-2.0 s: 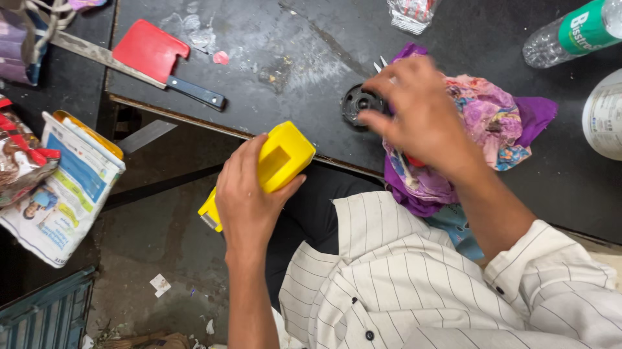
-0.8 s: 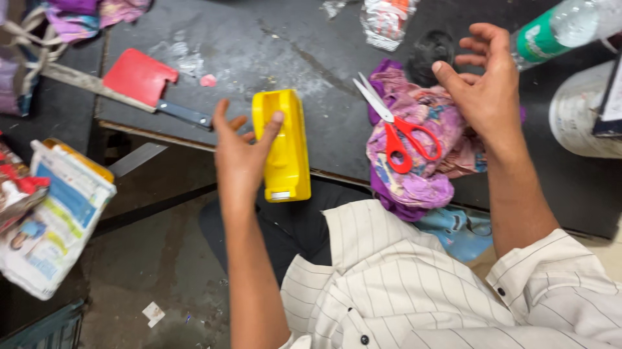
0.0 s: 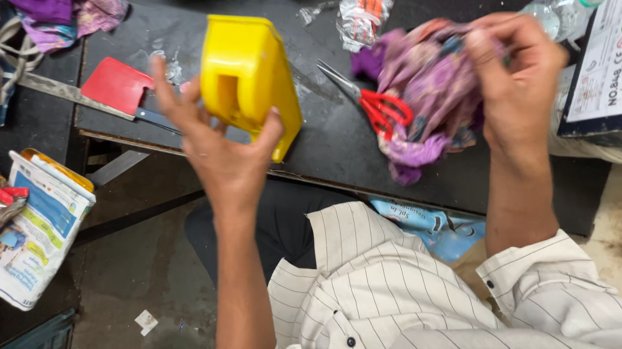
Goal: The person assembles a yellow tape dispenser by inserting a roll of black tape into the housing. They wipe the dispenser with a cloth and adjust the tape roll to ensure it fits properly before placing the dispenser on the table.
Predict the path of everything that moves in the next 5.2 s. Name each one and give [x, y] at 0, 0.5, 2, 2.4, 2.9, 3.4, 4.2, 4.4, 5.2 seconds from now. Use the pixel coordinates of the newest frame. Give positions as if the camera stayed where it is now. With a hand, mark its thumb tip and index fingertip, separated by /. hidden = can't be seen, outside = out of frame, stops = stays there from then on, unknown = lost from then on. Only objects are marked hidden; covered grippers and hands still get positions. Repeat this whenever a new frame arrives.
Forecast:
yellow tape dispenser: [250, 82] [307, 91] [244, 163] [241, 161] [242, 153] [243, 149] [241, 151] [241, 154] [281, 143]
pink and purple patterned cloth: [428, 92] [371, 94] [310, 70] [301, 66] [308, 65] [306, 64] [291, 75] [296, 74] [370, 73]
red-handled scissors: [372, 100] [342, 6] stops
left hand: [272, 116]/[161, 72] [330, 124]/[278, 66] [306, 126]/[275, 90] [305, 126]/[275, 96] [307, 121]/[275, 105] [306, 121]/[268, 112] [303, 117]/[265, 104] [304, 120]/[264, 106] [324, 115]/[276, 81]
right hand: [473, 42]/[481, 46] [417, 39]/[429, 43] [301, 88]/[301, 85] [301, 95]/[308, 93] [316, 106]/[324, 106] [294, 89]/[297, 89] [308, 105]/[316, 103] [316, 113]/[323, 111] [338, 99]/[338, 99]

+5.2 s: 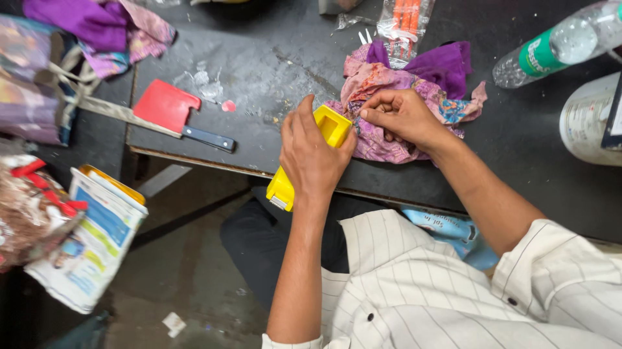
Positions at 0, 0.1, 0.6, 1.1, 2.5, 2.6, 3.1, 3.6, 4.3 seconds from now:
yellow tape dispenser: [309, 155] [311, 151] [340, 91] [345, 93] [338, 70] [338, 76] [295, 111] [307, 99] [280, 105]
pink and purple patterned cloth: [403, 92] [409, 89] [420, 114] [430, 100] [435, 80] [433, 81] [411, 87] [426, 91] [405, 88]
left hand: [351, 130]/[309, 97] [350, 127]/[314, 91] [363, 95]/[320, 73] [372, 97]/[323, 76] [370, 82]/[327, 30] [366, 83]/[322, 36] [302, 95]/[250, 60] [324, 75]/[270, 44] [297, 76]/[236, 49]
right hand: [363, 114]/[362, 114] [366, 112]/[364, 113] [397, 71]/[391, 70] [385, 65]/[378, 53] [371, 73]/[369, 63] [373, 61]/[372, 52] [338, 112]/[340, 108] [331, 72]/[333, 67] [319, 81]/[319, 72]

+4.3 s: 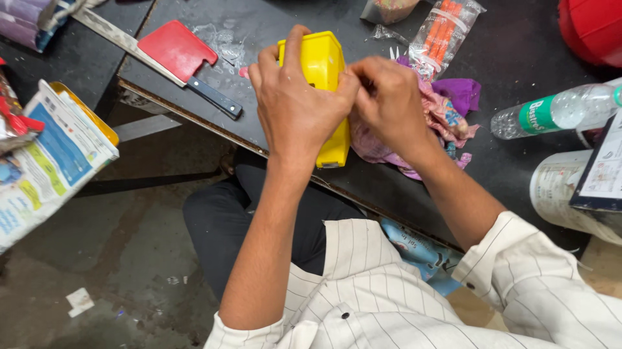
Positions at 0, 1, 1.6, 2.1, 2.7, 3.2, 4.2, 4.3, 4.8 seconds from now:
yellow tape dispenser: [319, 92] [325, 96] [308, 109] [296, 141] [312, 144] [306, 148] [301, 149] [301, 151] [296, 153]
pink and purple patterned cloth: [428, 116] [422, 114] [419, 116] [423, 110] [423, 117] [421, 113] [405, 113] [408, 117] [397, 128]
left hand: [344, 72]/[300, 27] [351, 84]/[308, 33] [295, 75]/[261, 50] [254, 135]/[241, 128] [323, 186]/[300, 119] [305, 176]/[296, 130] [300, 176]/[286, 135] [299, 177]/[285, 137] [295, 183]/[277, 139]
right hand: [355, 85]/[357, 78] [353, 112]/[356, 103] [356, 132]/[357, 125] [372, 110]/[365, 107] [350, 113]/[348, 107] [344, 112]/[340, 107] [347, 131]/[350, 128] [339, 118]/[343, 115] [339, 116]/[342, 118]

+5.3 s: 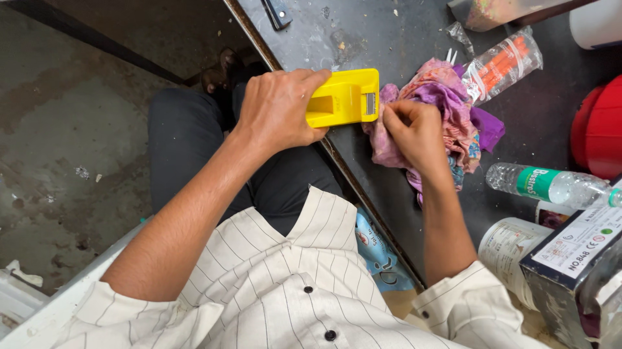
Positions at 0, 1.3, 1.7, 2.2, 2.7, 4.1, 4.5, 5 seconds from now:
yellow tape dispenser: [335, 98] [433, 69] [446, 74] [444, 70] [440, 61] [434, 77] [437, 78] [439, 75]
pink and purple patterned cloth: [432, 116] [480, 147] [495, 138] [491, 131] [497, 138] [497, 156] [483, 161] [473, 158]
left hand: [319, 126]/[325, 72] [461, 106]/outside [455, 97]/[453, 30] [457, 102]/[456, 48] [457, 113]/[465, 42] [437, 100]/[455, 50] [438, 100]/[455, 53] [442, 98]/[464, 46]
right hand: [384, 108]/[384, 112] [478, 59]/[480, 52] [479, 65]/[478, 60] [447, 80]/[454, 70] [456, 69]/[457, 61] [437, 94]/[436, 88] [417, 114]/[418, 111] [399, 129]/[401, 123]

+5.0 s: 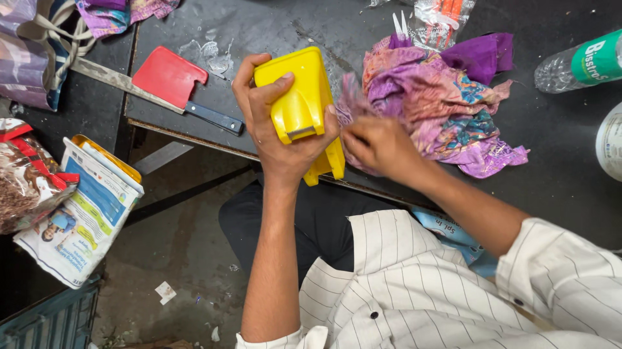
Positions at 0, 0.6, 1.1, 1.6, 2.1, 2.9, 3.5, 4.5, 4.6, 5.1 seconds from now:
yellow tape dispenser: [298, 105] [264, 153] [277, 145] [264, 141] [255, 124] [259, 140] [267, 145] [310, 156] [313, 155] [325, 158]
pink and purple patterned cloth: [428, 102] [419, 97] [407, 88] [402, 85] [395, 88] [387, 101] [427, 78] [411, 109] [411, 105] [415, 113]
left hand: [329, 106]/[286, 79] [213, 146]/[215, 134] [239, 131]/[220, 135] [216, 141]/[213, 151] [234, 139]/[204, 155] [254, 161]/[208, 143] [243, 170]/[199, 140] [345, 187]/[286, 135] [349, 188]/[289, 137] [355, 195]/[298, 147]
right hand: [339, 133]/[337, 126] [357, 119]/[348, 120] [327, 127]/[328, 121] [339, 145]/[345, 139] [351, 101]/[349, 104] [472, 54]/[455, 62] [457, 72]/[468, 63] [350, 198]/[336, 155] [354, 207]/[340, 156] [358, 214]/[346, 149]

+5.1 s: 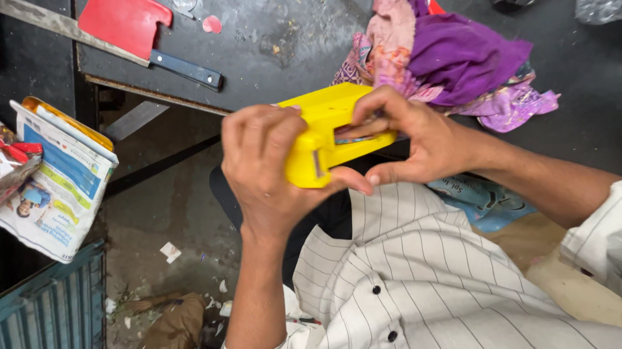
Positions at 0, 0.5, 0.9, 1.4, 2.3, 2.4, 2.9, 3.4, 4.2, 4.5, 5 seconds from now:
yellow tape dispenser: [330, 131] [357, 123] [361, 123] [364, 117] [369, 121] [370, 123] [350, 132] [322, 130] [334, 140] [335, 132] [358, 131]
pink and purple patterned cloth: [437, 63] [437, 57] [476, 73] [474, 72] [459, 65] [463, 61] [428, 68] [422, 65] [435, 66] [456, 69] [443, 69]
left hand: [368, 173]/[297, 120] [411, 152]/[349, 92] [388, 160]/[333, 89] [398, 148]/[336, 87] [400, 166]/[339, 93] [402, 164]/[340, 97] [380, 135]/[334, 105] [374, 138]/[323, 100] [362, 154]/[322, 110] [370, 159]/[321, 115] [383, 158]/[336, 116]
right hand: [371, 193]/[354, 116] [379, 178]/[377, 118] [407, 203]/[377, 90] [376, 159]/[395, 61] [389, 163]/[387, 72] [397, 155]/[394, 73] [455, 90]/[508, 44] [382, 115]/[357, 101] [360, 150]/[370, 119] [383, 176]/[360, 128] [380, 181]/[388, 121]

